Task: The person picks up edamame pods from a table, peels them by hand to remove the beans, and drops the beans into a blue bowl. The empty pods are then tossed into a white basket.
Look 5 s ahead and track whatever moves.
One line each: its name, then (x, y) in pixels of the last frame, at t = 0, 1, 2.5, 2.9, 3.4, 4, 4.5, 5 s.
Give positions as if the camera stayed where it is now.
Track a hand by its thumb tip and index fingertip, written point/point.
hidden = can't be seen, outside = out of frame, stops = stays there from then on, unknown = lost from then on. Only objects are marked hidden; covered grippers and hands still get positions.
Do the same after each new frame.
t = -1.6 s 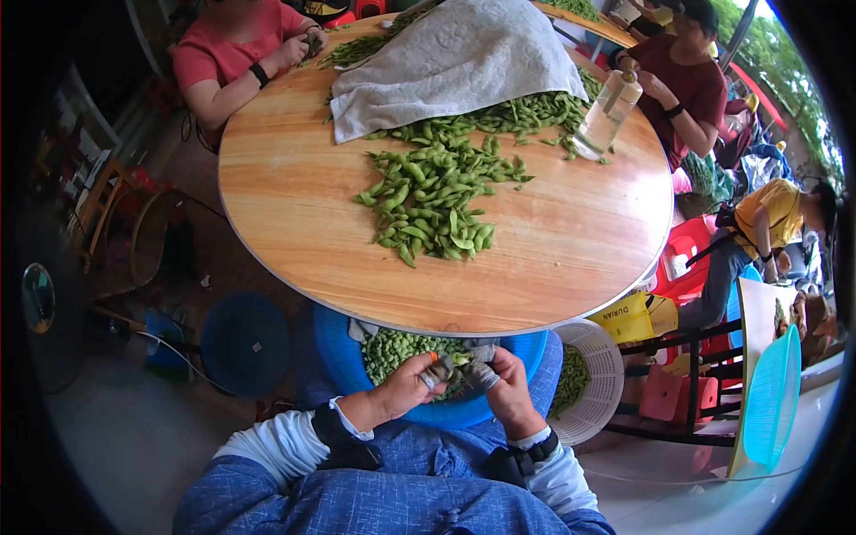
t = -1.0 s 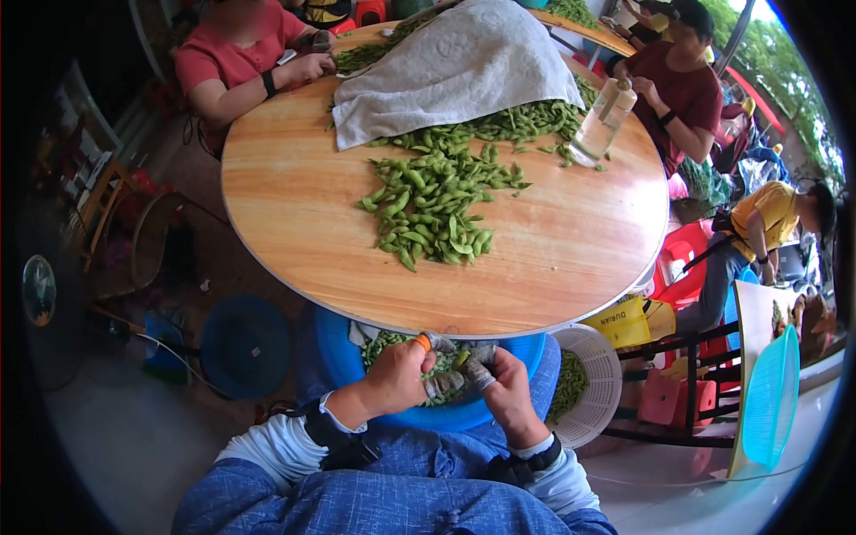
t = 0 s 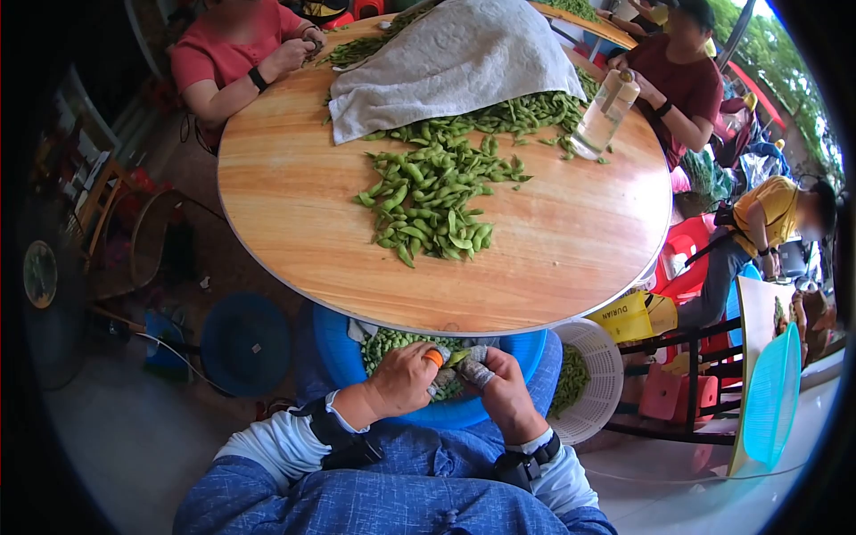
green edamame pod: (457, 357) (455, 367) (513, 375) (499, 370) (459, 374) (415, 365) (432, 366) (439, 375)
left hand: (433, 378)/(436, 361) (445, 375)/(445, 365) (421, 350)/(423, 335) (405, 360)/(413, 360) (299, 362)/(303, 349) (408, 380)/(414, 375) (421, 387)/(430, 380) (425, 398)/(430, 401)
right hand: (463, 364)/(456, 358) (456, 376)/(453, 372) (526, 375)/(520, 376) (514, 368)/(508, 371) (474, 371)/(469, 372) (431, 359)/(427, 359) (442, 379)/(437, 378) (444, 390)/(436, 382)

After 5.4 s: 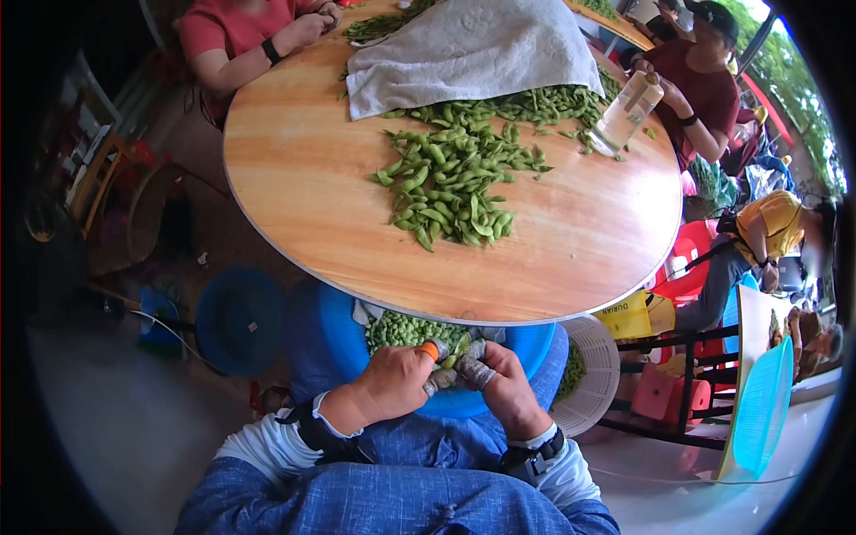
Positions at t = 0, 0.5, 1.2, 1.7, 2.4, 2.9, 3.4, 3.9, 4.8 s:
green edamame pod: (424, 239) (424, 239) (424, 239) (424, 239) (426, 240) (443, 278) (464, 324) (471, 363) (479, 349)
left hand: (436, 371)/(432, 365) (456, 356)/(461, 352) (442, 357)/(445, 360) (445, 364)/(451, 355) (421, 219)/(430, 210) (453, 303)/(452, 295) (473, 342)/(479, 322) (470, 375)/(475, 362) (451, 365)/(454, 350)
right hand: (462, 366)/(454, 359) (472, 369)/(467, 357) (466, 369)/(465, 364) (461, 364)/(460, 364) (575, 367)/(573, 359) (494, 342)/(503, 305) (488, 355)/(480, 342) (495, 367)/(484, 350) (495, 357)/(484, 356)

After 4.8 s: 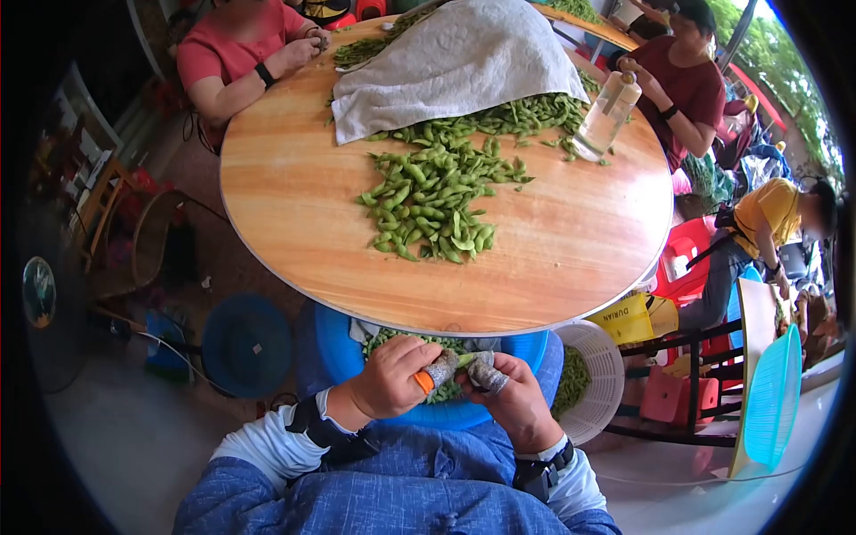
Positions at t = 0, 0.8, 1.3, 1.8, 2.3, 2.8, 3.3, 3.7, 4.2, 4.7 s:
green edamame pod: (463, 360) (467, 362) (453, 365) (450, 373) (461, 363) (465, 362) (467, 364) (469, 365) (470, 362) (462, 361)
left hand: (434, 376)/(435, 361) (436, 378)/(450, 356) (448, 367)/(451, 362) (439, 373)/(440, 364) (445, 385)/(448, 374) (431, 383)/(436, 374) (434, 385)/(436, 378) (436, 386)/(436, 381) (448, 382)/(437, 380) (440, 382)/(439, 379)
right hand: (477, 367)/(466, 366) (477, 368)/(466, 367) (462, 380)/(462, 373) (461, 389)/(461, 381) (477, 365)/(468, 366) (472, 379)/(466, 374) (477, 381)/(467, 373) (473, 383)/(465, 375) (474, 385)/(468, 378) (466, 377)/(457, 368)

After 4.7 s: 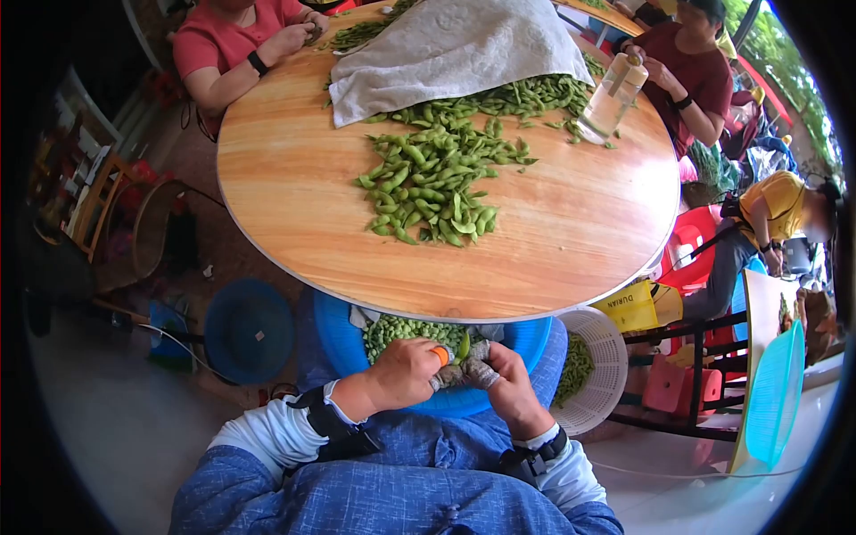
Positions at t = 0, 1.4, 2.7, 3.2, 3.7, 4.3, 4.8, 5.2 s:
green edamame pod: hidden hidden hidden (473, 323) (462, 312) (468, 312) (460, 307) (459, 318)
left hand: (440, 370)/(439, 366) (462, 228)/(461, 222) (443, 262)/(442, 248) (469, 304)/(458, 284) (449, 323)/(453, 300) (447, 331)/(452, 310) (434, 331)/(441, 312) (432, 332)/(439, 316)
right hand: (466, 365)/(458, 356) (561, 370)/(561, 362) (595, 369)/(593, 362) (504, 325)/(487, 297) (476, 320)/(467, 301) (492, 325)/(477, 315) (483, 314)/(469, 313) (476, 318)/(465, 325)

